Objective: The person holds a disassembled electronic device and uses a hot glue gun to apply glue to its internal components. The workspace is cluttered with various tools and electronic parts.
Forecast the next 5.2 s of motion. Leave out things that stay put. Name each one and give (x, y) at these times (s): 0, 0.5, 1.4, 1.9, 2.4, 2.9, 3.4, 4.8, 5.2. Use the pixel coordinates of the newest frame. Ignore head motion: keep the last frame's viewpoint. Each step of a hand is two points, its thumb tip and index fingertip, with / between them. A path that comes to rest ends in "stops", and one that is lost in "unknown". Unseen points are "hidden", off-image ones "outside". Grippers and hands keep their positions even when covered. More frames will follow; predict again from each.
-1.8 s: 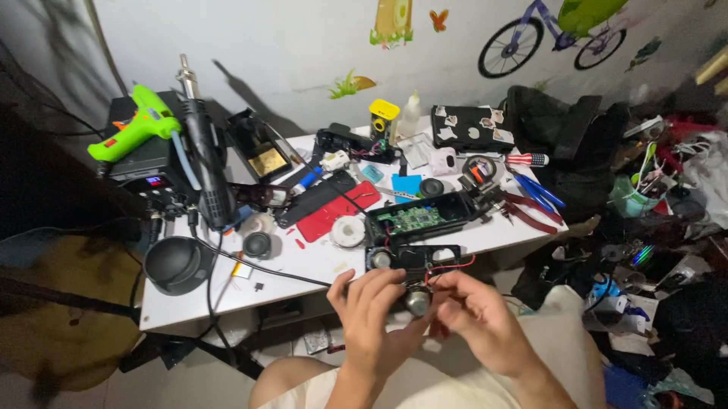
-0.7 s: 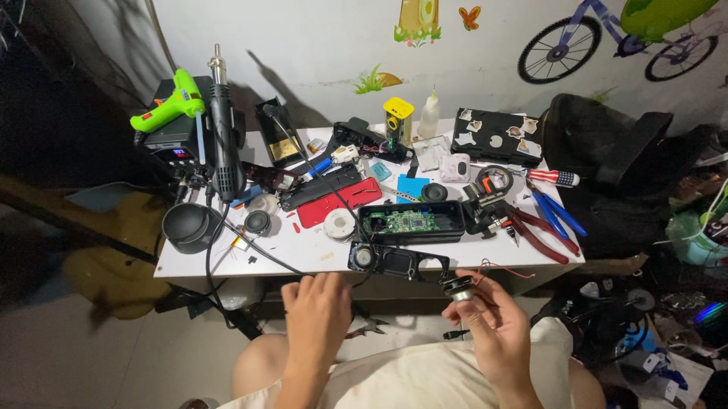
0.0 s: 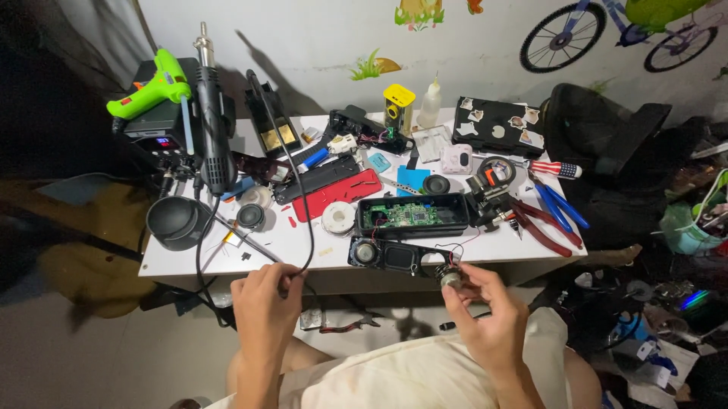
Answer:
small round silver speaker driver: (452, 278) (435, 264) (459, 260) (453, 255) (438, 239) (443, 248) (439, 260) (432, 268) (435, 272)
black speaker front panel: (399, 258) (399, 258) (405, 221) (406, 225) (400, 218) (402, 224) (399, 229) (391, 229) (395, 235)
black soldering iron cable: (298, 273) (263, 297) (265, 251) stops
left hand: (300, 275)/(297, 277) (273, 317)/(258, 296) (372, 268)/(347, 241) (372, 276)/(354, 257) (369, 277)/(349, 263) (373, 277)/(351, 264) (367, 271)/(350, 263) (367, 267)/(348, 254) (369, 277)/(351, 257)
right hand: (448, 289)/(462, 267) (435, 274)/(448, 258) (469, 264)/(472, 255) (452, 262)/(460, 248) (438, 240)/(441, 235) (432, 254)/(447, 242) (443, 264)/(443, 253) (420, 277)/(435, 256) (424, 285)/(437, 260)

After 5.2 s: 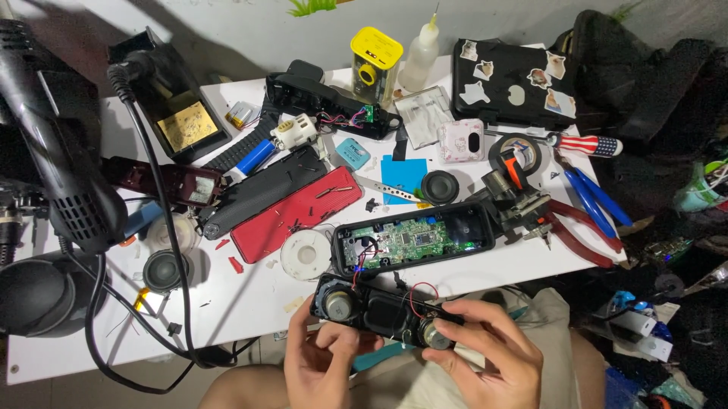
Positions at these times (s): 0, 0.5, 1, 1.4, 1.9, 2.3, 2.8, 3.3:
small round silver speaker driver: (436, 333) (418, 339) (421, 333) (425, 343) (424, 346) (420, 343) (441, 324) hidden
black speaker front panel: (386, 312) (370, 308) (381, 299) (386, 307) (385, 307) (381, 305) (405, 285) (419, 279)
left hand: (350, 328)/(322, 297) (405, 366)/(344, 311) (419, 347)/(357, 288) (425, 352)/(364, 291) (425, 354)/(364, 293) (422, 350)/(362, 292) (442, 333)/(382, 282) (471, 326)/(409, 272)
right hand: (422, 347)/(439, 321) (417, 345)/(420, 330) (425, 343)/(429, 331) (433, 356)/(434, 343) (429, 358)/(434, 348) (428, 366)/(431, 349) (230, 210)/(171, 186) outside/(62, 65)

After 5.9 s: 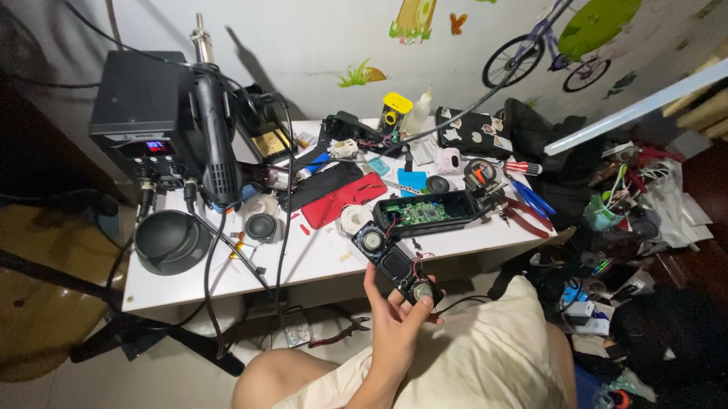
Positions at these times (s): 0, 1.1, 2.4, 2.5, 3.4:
black speaker front panel: (395, 264) (383, 260) (427, 294) (432, 298) (479, 333)
left hand: (425, 297)/(370, 264) (414, 296)/(384, 259) unknown

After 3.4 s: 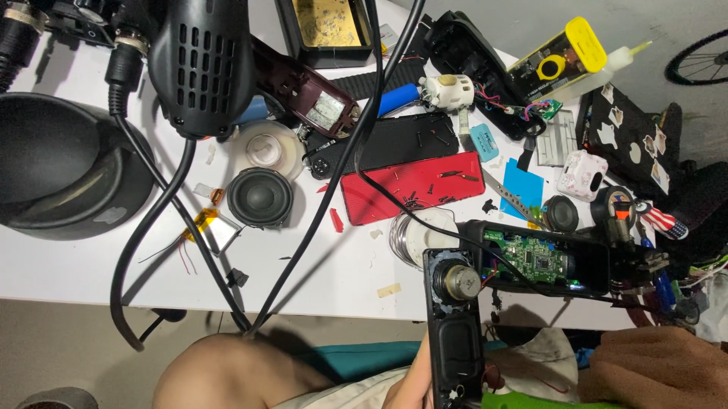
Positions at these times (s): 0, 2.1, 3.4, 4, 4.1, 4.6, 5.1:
black speaker front panel: (457, 343) (436, 322) (435, 319) (434, 317) (435, 316) (435, 314) (434, 310)
green hot glue gun: hidden (541, 389) (539, 385) (536, 384) (532, 382) (527, 378) (528, 373)
left hand: (465, 353)/(482, 349) (433, 365)/(451, 380) (421, 346)/(436, 301) (408, 312)/(459, 326) (413, 342)/(439, 301) (433, 381)/(434, 297) (435, 348)/(431, 296)

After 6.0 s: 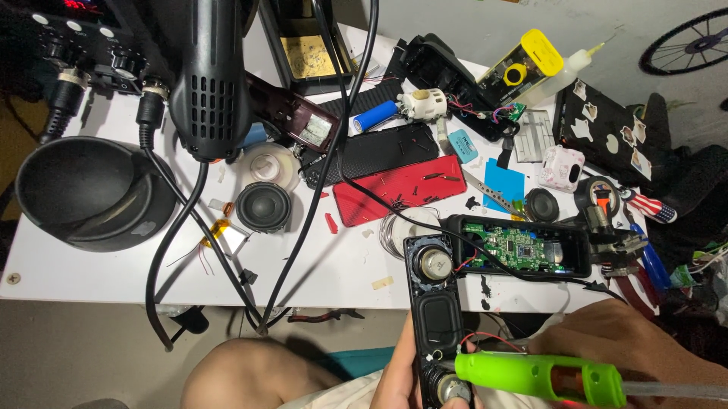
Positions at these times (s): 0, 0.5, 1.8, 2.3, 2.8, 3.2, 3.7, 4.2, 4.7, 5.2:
green hot glue gun: (533, 375) (533, 376) (527, 380) (527, 380) (529, 381) (529, 380) (525, 380) (520, 383) stops
left hand: (467, 386)/(427, 300) (467, 388)/(429, 298) (467, 388)/(451, 305) (469, 387)/(443, 297) (468, 387)/(440, 296) (467, 381)/(441, 298) (469, 381)/(438, 295) (471, 380)/(448, 294) (472, 381)/(439, 289) (477, 380)/(437, 286)
right hand: (548, 377)/(529, 362) (565, 392)/(565, 376) (555, 393)/(536, 357) (547, 384)/(560, 371) (547, 393)/(527, 355) outside/(558, 367) (533, 385)/(527, 360) (543, 405)/(553, 372) (524, 388)/(536, 371) (534, 394)/(559, 367)

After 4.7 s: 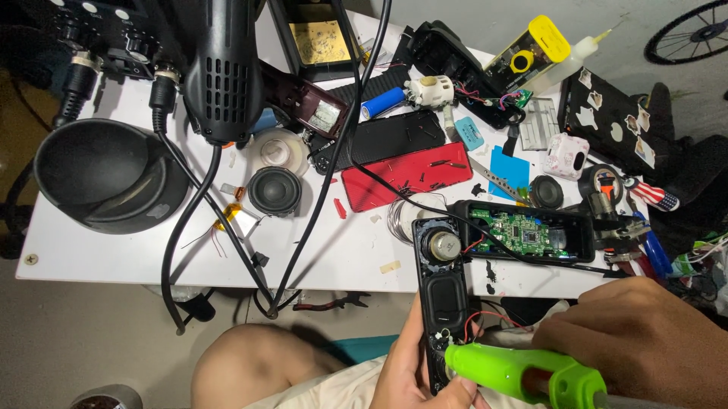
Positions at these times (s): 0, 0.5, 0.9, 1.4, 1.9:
left hand: (472, 371)/(439, 280) (477, 370)/(437, 277) (476, 370)/(440, 277) (478, 372)/(442, 281) (488, 365)/(458, 279)
right hand: (524, 378)/(537, 361) (534, 384)/(559, 358) (528, 382)/(551, 362) (534, 390)/(569, 357) outside/(555, 355)

